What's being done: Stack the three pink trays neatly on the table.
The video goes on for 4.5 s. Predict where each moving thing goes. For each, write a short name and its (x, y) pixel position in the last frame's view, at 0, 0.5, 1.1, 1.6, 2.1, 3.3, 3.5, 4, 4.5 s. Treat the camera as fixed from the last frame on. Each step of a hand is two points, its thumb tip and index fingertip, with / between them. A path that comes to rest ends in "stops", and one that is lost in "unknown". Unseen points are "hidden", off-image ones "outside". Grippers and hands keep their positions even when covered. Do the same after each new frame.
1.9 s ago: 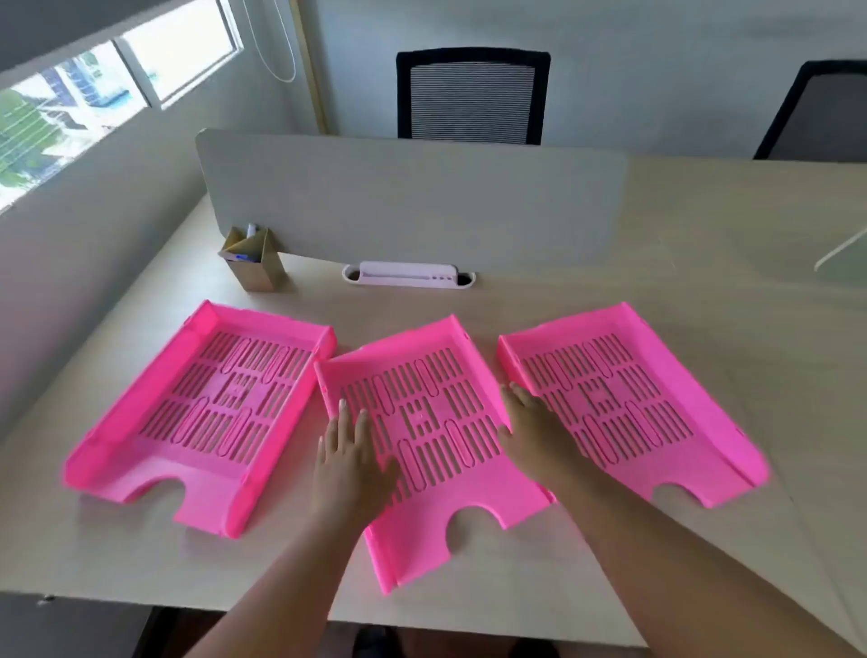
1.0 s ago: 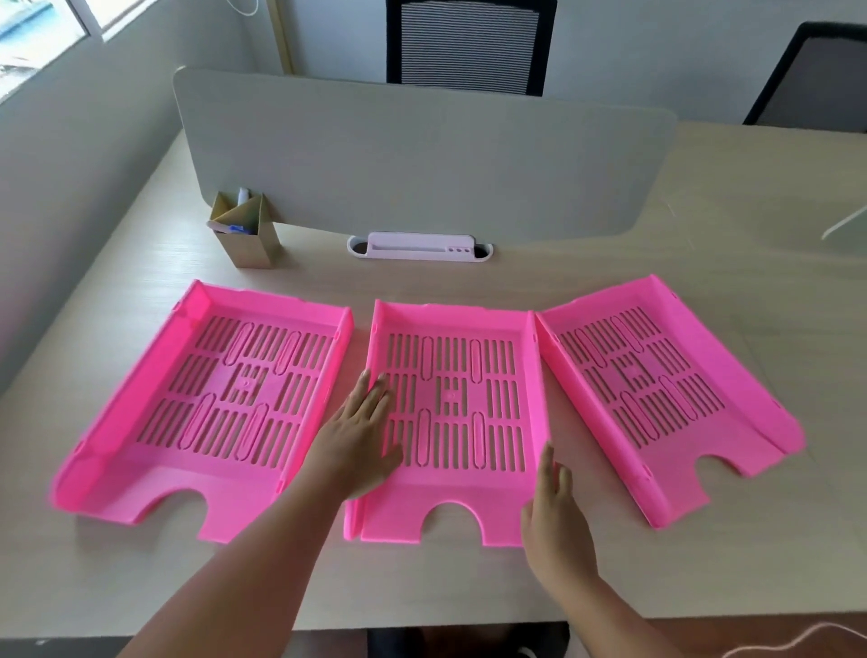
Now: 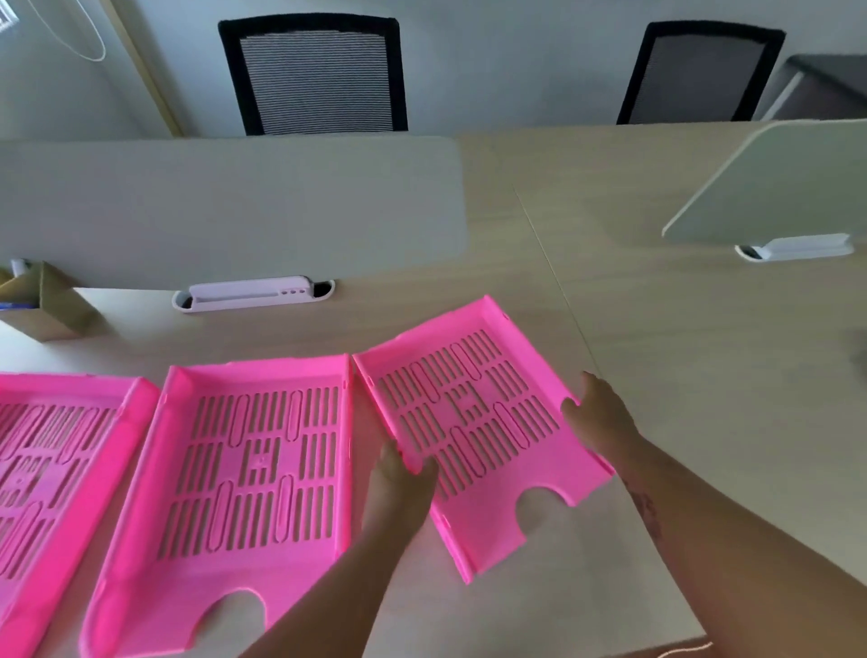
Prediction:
pink plastic letter tray: (471, 414) (429, 382) (228, 461) (234, 461) (241, 446) stops
pink plastic letter tray: (34, 488) (34, 488) (34, 488) (34, 488) (34, 488) (34, 488) (24, 491) (43, 488) (9, 391)
left hand: (428, 466)/(417, 444) (327, 392)/(337, 386) (96, 474)/(112, 471) (105, 479)/(136, 495) (109, 468)/(142, 480) outside outside outside outside
right hand: (571, 399)/(583, 379) (522, 381)/(531, 380) (318, 471)/(317, 477) (319, 457)/(337, 443) (333, 442)/(331, 448) (33, 477)/(43, 440) outside/(19, 457) (33, 520)/(92, 462) (60, 411)/(106, 350)

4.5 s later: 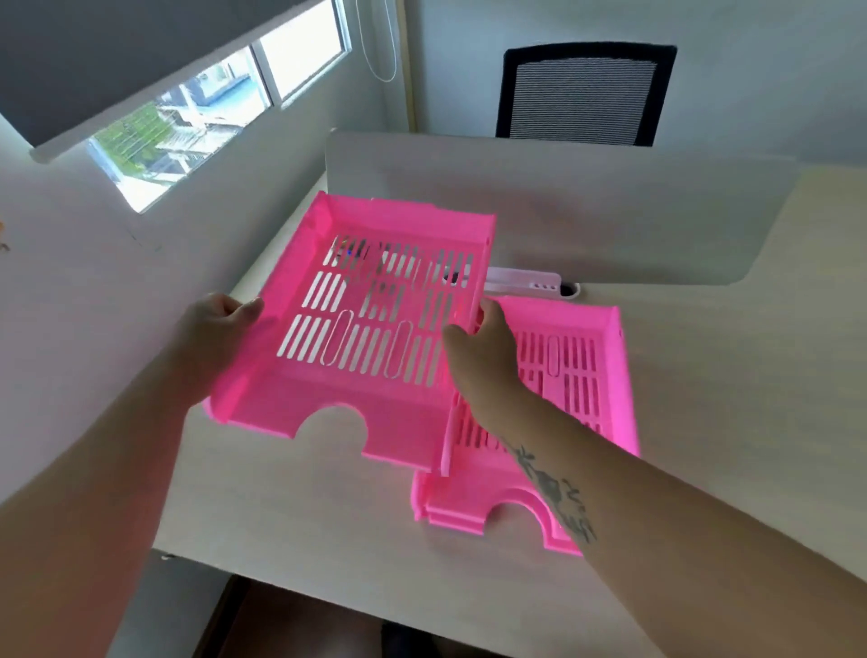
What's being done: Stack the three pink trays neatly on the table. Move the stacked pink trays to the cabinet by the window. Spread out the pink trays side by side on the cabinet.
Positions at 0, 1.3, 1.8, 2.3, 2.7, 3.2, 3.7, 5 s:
pink plastic letter tray: (522, 427) (522, 427) (524, 447) (530, 427) (461, 377) outside hidden hidden
pink plastic letter tray: (542, 387) (542, 387) (528, 420) (536, 386) (458, 322) hidden hidden hidden
pink plastic letter tray: (368, 315) (534, 383) (535, 384) (553, 336) (472, 255) hidden hidden hidden
left hand: (260, 301)/(254, 325) (453, 407)/(448, 418) (445, 457)/(439, 451) (444, 382)/(441, 380) (304, 386)/(305, 372) unknown
right hand: (459, 334)/(480, 298) (620, 420)/(615, 388) (609, 500)/(642, 448) (658, 433)/(648, 399) (648, 349)/(607, 302) unknown

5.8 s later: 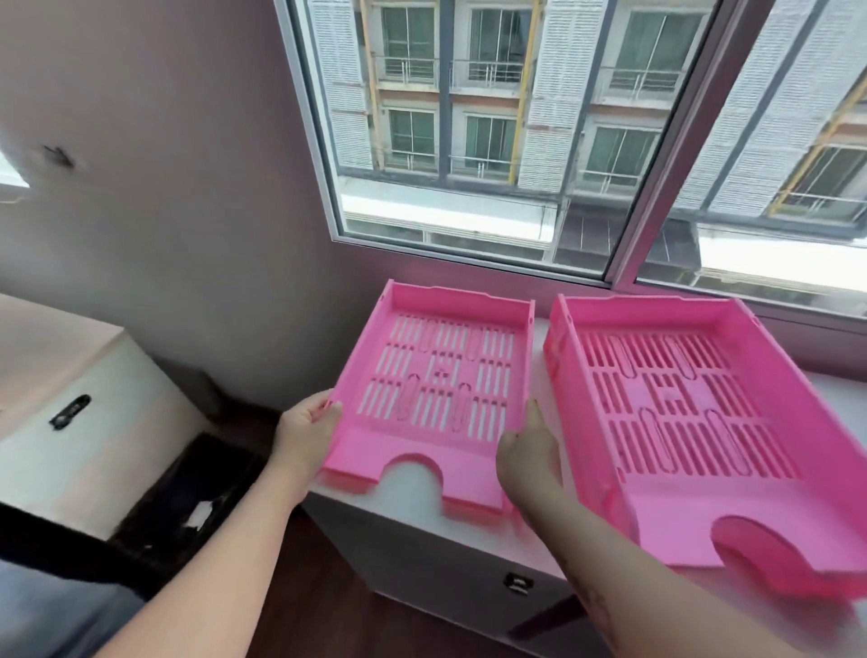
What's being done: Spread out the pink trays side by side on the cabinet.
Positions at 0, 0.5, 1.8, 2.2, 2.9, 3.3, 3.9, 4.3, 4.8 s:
pink plastic letter tray: (657, 454) (657, 454) (613, 427) (595, 414) (595, 409) (592, 397) (595, 400) stops
pink plastic letter tray: (680, 410) (680, 410) outside (821, 466) (821, 458) (805, 444) (823, 448) (822, 447) (830, 450)
pink plastic letter tray: (436, 383) (435, 382) (435, 382) (435, 382) (435, 382) (435, 382) (437, 375) (437, 357) (444, 357)
left hand: (339, 408)/(345, 393) (509, 321)/(495, 310) (708, 511)/(675, 457) (671, 497)/(647, 445) (699, 503)/(669, 457) (696, 479)/(663, 435) (542, 404)/(505, 391) (535, 378)/(506, 359) (519, 421)/(515, 371)
right hand: (509, 433)/(524, 400) (687, 329)/(688, 313) outside outside outside/(835, 503) (833, 529)/(809, 477) (708, 445)/(749, 405) (716, 453)/(742, 404) (743, 484)/(757, 430)

